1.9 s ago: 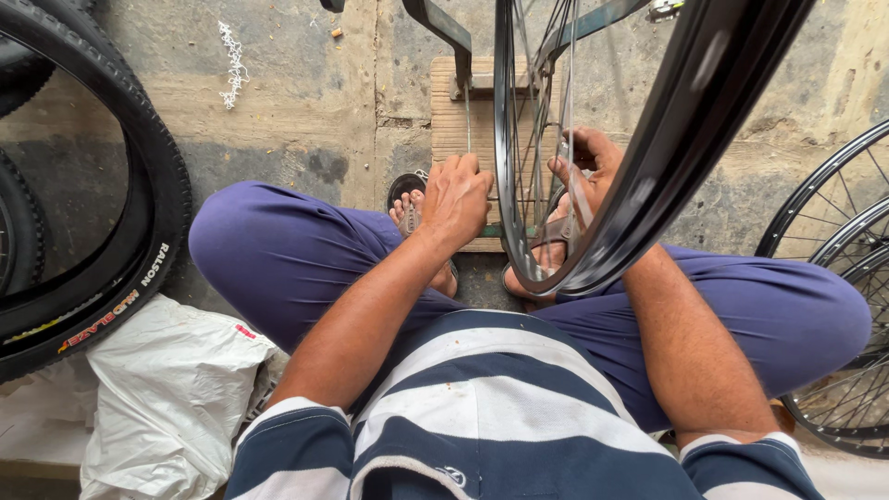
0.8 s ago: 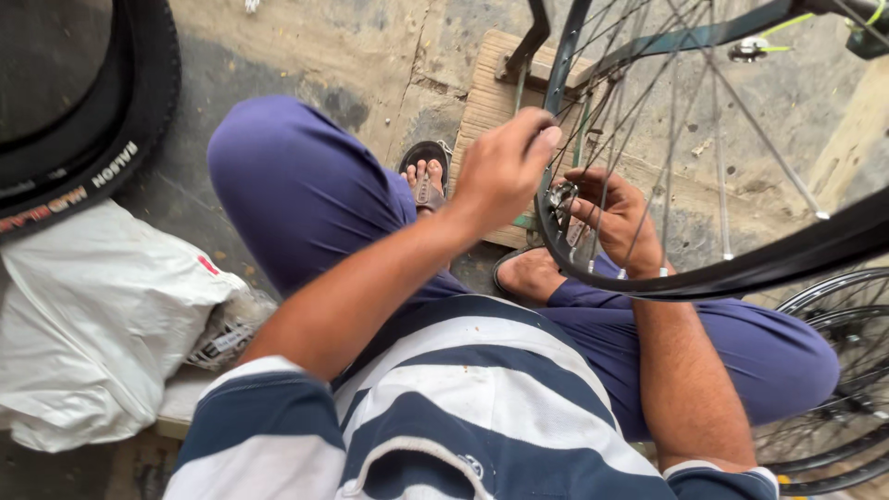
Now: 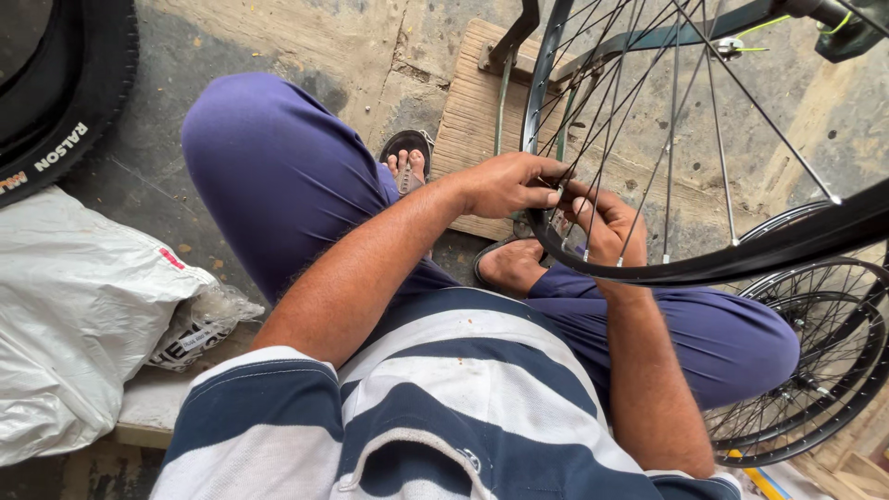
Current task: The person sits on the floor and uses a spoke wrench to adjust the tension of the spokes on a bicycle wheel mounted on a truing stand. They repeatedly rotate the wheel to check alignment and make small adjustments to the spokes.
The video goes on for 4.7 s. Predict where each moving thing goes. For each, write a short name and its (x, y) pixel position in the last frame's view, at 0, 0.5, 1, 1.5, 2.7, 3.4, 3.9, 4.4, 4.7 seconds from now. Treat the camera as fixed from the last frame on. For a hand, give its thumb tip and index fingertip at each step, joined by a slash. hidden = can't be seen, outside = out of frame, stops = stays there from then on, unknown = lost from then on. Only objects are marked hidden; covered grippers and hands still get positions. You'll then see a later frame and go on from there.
black spoked bicycle wheel with slim hub: (708, 97) (710, 99) (710, 96) (721, 70) (707, 112) (717, 100) (715, 115) (703, 122) (701, 125)
small round metal spoke wrench: (563, 201) (550, 206) (549, 213) (562, 207) (555, 204) (550, 203) (541, 204) (574, 178) (553, 207)
left hand: (556, 202)/(574, 179) (558, 204)/(551, 176) (563, 209)/(555, 193) (574, 221)/(575, 201) (560, 222)/(570, 197) (560, 222)/(563, 198) (579, 151)/(560, 130) (577, 159)/(569, 104) (574, 153)/(565, 98)
right hand: (574, 201)/(569, 186) (548, 242)/(550, 224) (551, 248)/(558, 227) (573, 258)/(573, 236) (599, 277)/(612, 256) (584, 244)/(579, 223) (550, 201)/(540, 187) (573, 176)/(572, 166) (553, 211)/(554, 190)

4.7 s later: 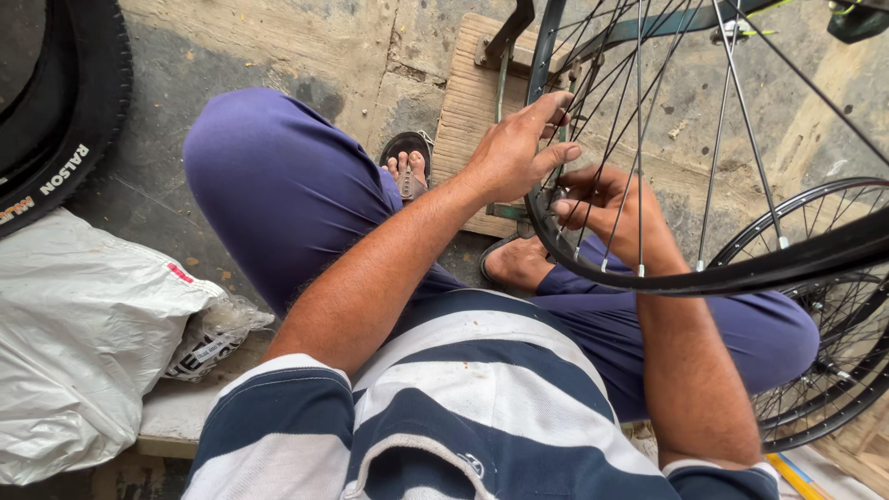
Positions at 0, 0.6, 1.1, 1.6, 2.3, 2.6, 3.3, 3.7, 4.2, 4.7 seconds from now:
black spoked bicycle wheel with slim hub: (708, 111) (709, 107) (713, 108) (717, 105) (697, 109) (683, 121) (659, 131) (659, 138) (704, 127) (672, 137)
small round metal spoke wrench: (558, 203) (550, 199) (555, 190) (561, 190) (550, 188) (561, 163) (541, 178) (537, 169) (575, 140) (599, 136)
left hand: (578, 148)/(566, 91) (578, 149)/(567, 92) (590, 162)/(576, 107) (592, 162)/(578, 111) (590, 168)/(572, 118) (579, 173)/(564, 117) (571, 172)/(559, 119) (575, 173)/(562, 124) (626, 287)/(625, 247) (530, 262)/(537, 237)
right hand: (558, 208)/(559, 185) (541, 209)/(549, 195) (559, 186)/(557, 173) (539, 189)/(546, 178) (529, 196)/(541, 183) (555, 173)/(552, 157) (528, 182)/(558, 168) (522, 183)/(538, 173) (556, 152)/(561, 128) (579, 146)/(605, 114)

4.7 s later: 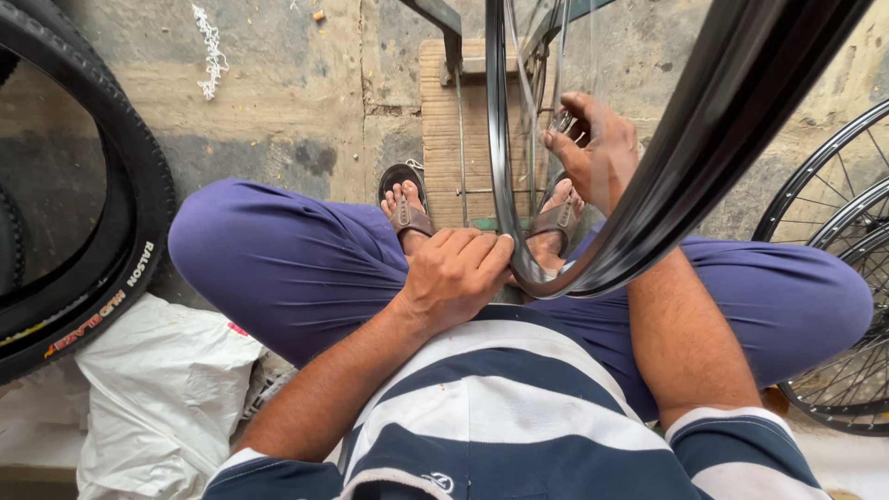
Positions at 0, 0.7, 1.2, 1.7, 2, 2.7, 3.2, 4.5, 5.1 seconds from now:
black spoked bicycle wheel with slim hub: (632, 104) (630, 105) (629, 105) (627, 87) (627, 87) (627, 87) (627, 87) (506, 55) (439, 63)
small round metal spoke wrench: (563, 122) (565, 124) (565, 119) (573, 124) (575, 135) (522, 163) hidden hidden hidden
right hand: (544, 137)/(563, 98) (540, 138)/(561, 99) (546, 137)/(565, 96) (551, 132)/(575, 91) (549, 144)/(573, 110) (528, 152)/(529, 151) (524, 165)/(517, 164) (492, 199)/(511, 137) (478, 223)/(507, 151)

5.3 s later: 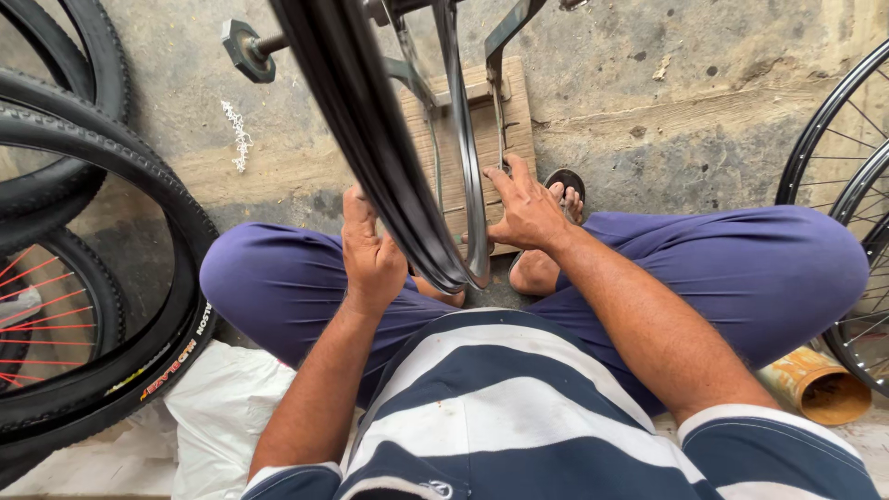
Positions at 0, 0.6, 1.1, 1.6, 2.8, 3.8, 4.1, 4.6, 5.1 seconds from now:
black spoked bicycle wheel with slim hub: (403, 104) outside outside outside (532, 54) outside outside outside outside
left hand: (397, 206)/(391, 190) (415, 218)/(386, 180) (483, 274)/(407, 184) (518, 207)/(420, 141) (395, 190)/(420, 185) (514, 245)/(393, 173) (486, 207)/(387, 145) outside outside/(308, 7)
right hand: (470, 241)/(489, 170) (480, 231)/(498, 166) (491, 200)/(492, 151) (490, 189)/(492, 138) (484, 232)/(500, 164) (500, 174)/(501, 156) outside outside outside

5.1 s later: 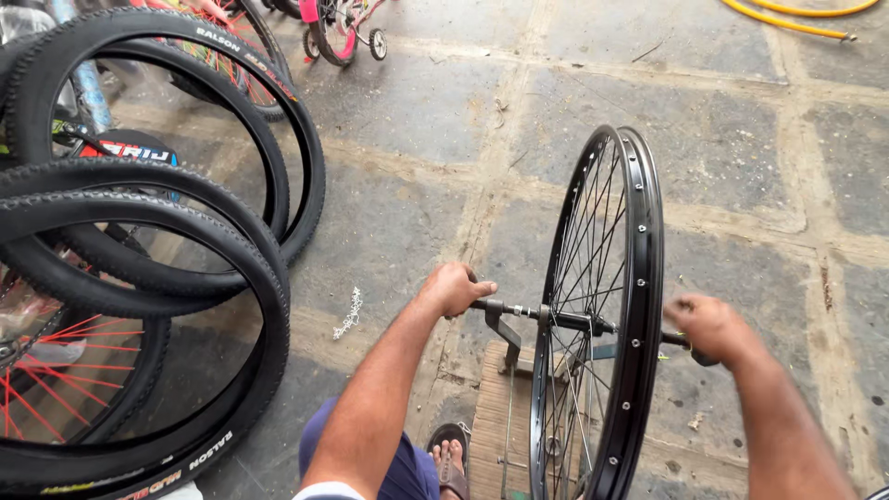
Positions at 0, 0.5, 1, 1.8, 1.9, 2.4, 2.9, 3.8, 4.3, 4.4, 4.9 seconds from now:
black spoked bicycle wheel with slim hub: (594, 322) (594, 322) (594, 322) (587, 337) (585, 334) (575, 332) (574, 330) (416, 245) (347, 207) (343, 215) (403, 226)
left hand: (492, 288)/(469, 293) (492, 284)/(473, 289) (492, 274)/(462, 263) (664, 199)/(605, 114) (643, 199)/(605, 117) (635, 196)/(608, 118) (644, 193)/(613, 130) unknown
right hand: (662, 294)/(678, 299) (659, 310)/(685, 292) (689, 326)/(695, 320) (695, 326)/(676, 318) (694, 348)/(690, 319) (714, 331)/(694, 329) (730, 343)/(718, 316) (726, 355)/(737, 328) (746, 408)/(771, 386) (741, 422)/(766, 399) (720, 420)/(747, 403)

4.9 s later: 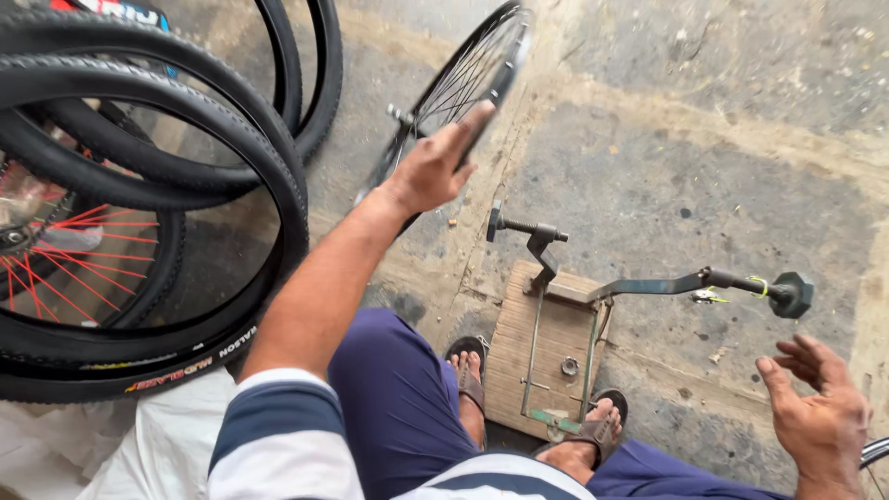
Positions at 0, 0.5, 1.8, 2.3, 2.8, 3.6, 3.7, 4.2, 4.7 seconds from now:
black spoked bicycle wheel with slim hub: (442, 122) (407, 96) (409, 110) stops
black spoked bicycle wheel with thick hub: hidden hidden outside hidden hidden outside outside (767, 351) (697, 366)
left hand: (477, 160)/(487, 100) (414, 149)/(411, 141) unknown
right hand: (765, 363)/(800, 350) (751, 351)/(785, 327) outside unknown

